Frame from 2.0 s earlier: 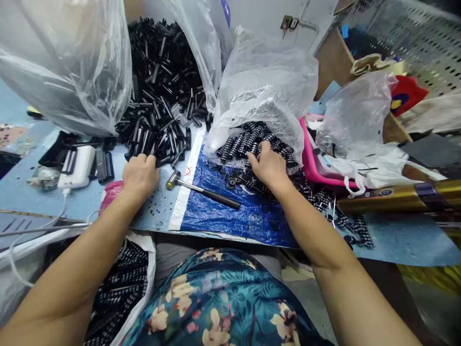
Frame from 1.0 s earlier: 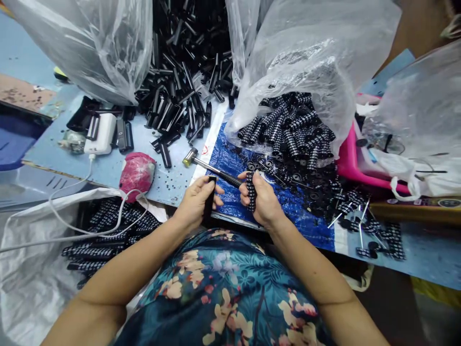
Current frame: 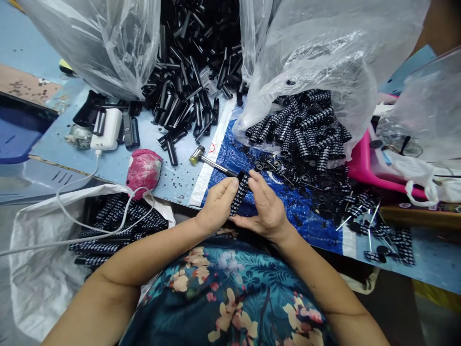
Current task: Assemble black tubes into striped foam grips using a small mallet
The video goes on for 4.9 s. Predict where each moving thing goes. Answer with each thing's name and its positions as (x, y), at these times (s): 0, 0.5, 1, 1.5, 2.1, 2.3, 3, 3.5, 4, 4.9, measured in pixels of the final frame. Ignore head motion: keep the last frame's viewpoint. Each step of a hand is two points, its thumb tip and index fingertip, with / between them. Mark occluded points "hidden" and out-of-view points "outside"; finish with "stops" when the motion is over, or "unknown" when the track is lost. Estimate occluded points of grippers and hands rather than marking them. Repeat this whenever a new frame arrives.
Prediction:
small mallet: (224, 170) (224, 170) (224, 170) (259, 178) (249, 199) (232, 205) (261, 194) stops
black tube: (238, 179) (232, 178) (204, 169) (216, 173) (223, 176) (221, 173) hidden hidden hidden hidden
black tube: hidden hidden hidden hidden hidden hidden (169, 139) (191, 152) (233, 174) (251, 177)
striped foam grip: hidden hidden hidden hidden hidden hidden hidden (307, 160) (282, 182) (252, 191)
left hand: (242, 180)/(244, 192) (233, 177)/(240, 187) (214, 172)/(210, 170) (222, 179)/(221, 175) (226, 186)/(219, 179) (222, 183)/(218, 177) (170, 147)/(163, 151) (189, 151)/(184, 145) (241, 172)/(240, 174) (257, 177)/(255, 184)
right hand: (232, 217)/(254, 182) (225, 212)/(241, 179) (224, 183)/(231, 162) (266, 194)/(261, 189) (252, 207)/(245, 196) (244, 213)/(241, 206) (300, 160)/(302, 157) (316, 162)/(309, 155) (299, 162)/(274, 164) (241, 210)/(270, 180)

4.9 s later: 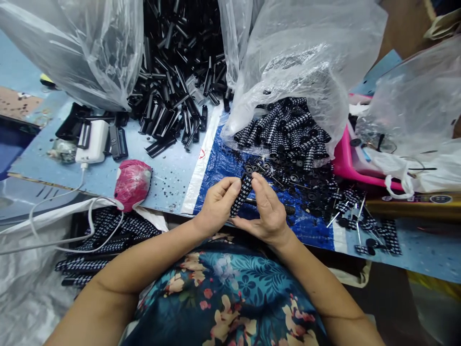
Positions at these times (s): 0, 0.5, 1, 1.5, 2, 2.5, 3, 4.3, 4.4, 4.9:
small mallet: (251, 202) (244, 201) (234, 188) (230, 214) (251, 202) stops
black tube: (240, 183) (212, 180) (206, 184) (187, 203) hidden hidden hidden hidden hidden hidden
black tube: hidden hidden hidden hidden hidden (167, 143) (202, 171) (234, 181) (236, 183) (217, 180)
striped foam grip: hidden hidden hidden hidden hidden hidden (262, 180) (237, 200) (237, 196) hidden
left hand: (244, 183)/(245, 189) (221, 184)/(219, 179) (213, 191)/(204, 187) (185, 215)/(180, 208) (168, 156)/(166, 158) (164, 153)/(163, 156) (212, 171)/(209, 168) (233, 179)/(238, 192) (239, 183)/(239, 191) (226, 186)/(223, 181)
right hand: (232, 216)/(256, 186) (245, 203)/(246, 191) (241, 196)/(238, 191) (240, 217)/(237, 212) (260, 169)/(257, 169) (252, 143)/(260, 137) (282, 160)/(271, 164) (228, 221)/(251, 184) (228, 217)/(251, 186) (236, 211)/(245, 182)

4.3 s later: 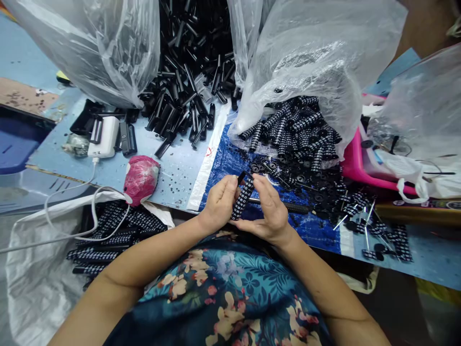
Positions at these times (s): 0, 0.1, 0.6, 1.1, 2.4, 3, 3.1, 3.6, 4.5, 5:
small mallet: (256, 202) (256, 202) (256, 202) (239, 184) (257, 195) (257, 195) (257, 195) (257, 195) (256, 197) (242, 196)
black tube: (240, 179) (242, 181) (222, 177) (215, 182) hidden hidden hidden hidden hidden hidden
black tube: hidden hidden hidden hidden (168, 144) (219, 168) (233, 180) (240, 178) (215, 181) (213, 185)
striped foam grip: hidden hidden hidden hidden hidden (267, 188) (265, 190) (246, 191) hidden hidden
left hand: (239, 177)/(243, 190) (245, 181)/(245, 189) (232, 184)/(228, 179) (220, 191)/(212, 187) (170, 151)/(165, 143) (227, 169)/(226, 176) (249, 185)/(241, 187) (245, 182)/(244, 189) (219, 187)/(217, 183) (220, 191)/(212, 186)
right hand: (232, 219)/(257, 182) (233, 215)/(257, 184) (240, 209)/(250, 180) (245, 191)/(243, 189) (252, 141)/(261, 130) (279, 165)/(259, 169) (279, 167)/(259, 171) (238, 216)/(264, 178) (262, 202)/(260, 197) (248, 203)/(240, 194)

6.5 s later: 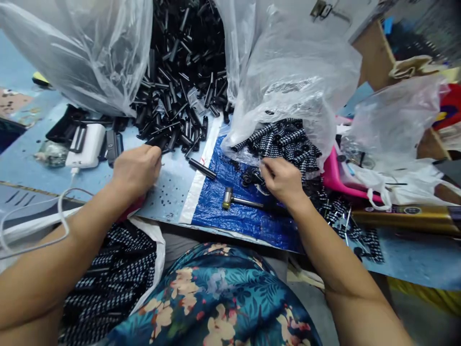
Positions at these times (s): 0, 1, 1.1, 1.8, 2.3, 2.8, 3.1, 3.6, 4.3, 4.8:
black tube: hidden (225, 199) (228, 204) (231, 181) (231, 190) (236, 207) (232, 197) (240, 200) (243, 198) (216, 193)
striped foam grip: hidden (265, 205) (264, 220) (242, 199) (247, 214) (250, 203) (267, 208) (251, 195) (242, 215) hidden
left hand: (161, 158)/(158, 166) (233, 193)/(226, 193) (237, 199)/(231, 199) (235, 186)/(235, 182) (243, 191)/(238, 191) (245, 213)/(242, 211) (240, 200)/(236, 204) (257, 207)/(248, 207) (249, 207)/(244, 205) (224, 199)/(221, 194)
right hand: (260, 165)/(259, 162) (279, 177)/(260, 185) (278, 180)/(256, 191) (262, 183)/(239, 184) (251, 179)/(247, 178) (261, 187)/(248, 190) (281, 184)/(260, 187) (245, 224)/(267, 177) (234, 229)/(258, 201) (255, 210)/(256, 197)

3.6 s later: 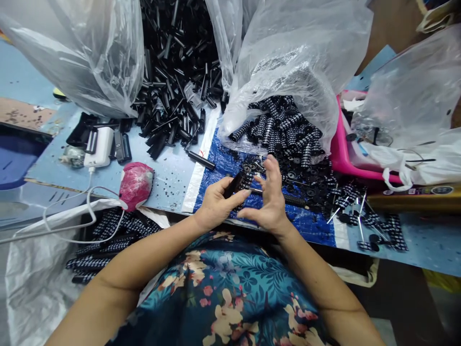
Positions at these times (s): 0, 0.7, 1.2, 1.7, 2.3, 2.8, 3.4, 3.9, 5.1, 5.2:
small mallet: (259, 193) (259, 193) (255, 192) (236, 186) (243, 203) (257, 196) stops
black tube: (202, 161) (202, 161) (202, 161) (202, 161) (202, 161) (205, 154) (212, 176) (222, 184) (231, 186) (231, 187)
black tube: (234, 185) (237, 183) (213, 182) (210, 180) (172, 211) hidden hidden hidden hidden hidden
striped foam grip: (245, 181) (236, 200) hidden hidden hidden hidden hidden hidden hidden hidden
striped foam grip: hidden hidden hidden hidden hidden hidden hidden (267, 189) (232, 202) (232, 203)
left hand: (251, 192)/(243, 192) (243, 192)/(240, 191) (221, 187)/(219, 182) (215, 190)/(208, 186) (173, 218)/(168, 212) (203, 157)/(205, 158) (218, 173)/(215, 173) (232, 183)/(229, 189) (242, 190)/(241, 187) (242, 191)/(240, 190)
right hand: (238, 208)/(261, 161) (231, 214)/(248, 184) (254, 197)/(255, 183) (243, 194)/(242, 190) (252, 208)/(250, 202) (303, 170)/(299, 167) (297, 151)/(293, 148) (276, 167)/(259, 173) (231, 212)/(242, 185) (230, 212)/(240, 183)

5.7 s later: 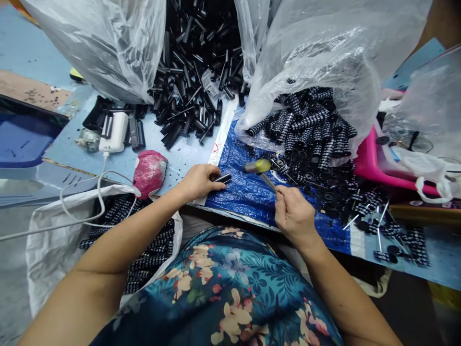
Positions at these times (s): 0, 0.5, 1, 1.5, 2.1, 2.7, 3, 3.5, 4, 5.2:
small mallet: (272, 186) (230, 202) (263, 198) (267, 198) (267, 198) (267, 198) (267, 198) (267, 198) (267, 198) (251, 205)
black tube: hidden hidden hidden (173, 123) (214, 171) (245, 178) (265, 184) (256, 176) (251, 181) (190, 202)
striped foam grip: hidden hidden hidden hidden (327, 149) (295, 191) (277, 181) (260, 194) (246, 199) hidden
left hand: (225, 187)/(220, 183) (228, 189)/(219, 181) (178, 176)/(175, 169) (180, 134)/(173, 134) (227, 164)/(218, 157) (254, 180)/(250, 188) (279, 195)/(274, 189) (256, 174)/(256, 190) (259, 186)/(254, 183) (186, 213)/(186, 202)
right hand: (276, 197)/(270, 190) (237, 207)/(233, 201) (263, 201)/(264, 198) (326, 162)/(338, 160) (321, 156)/(337, 148) (319, 164)/(290, 169) (299, 168)/(276, 167) (249, 211)/(277, 178) (245, 210)/(270, 177) (256, 210)/(252, 205)

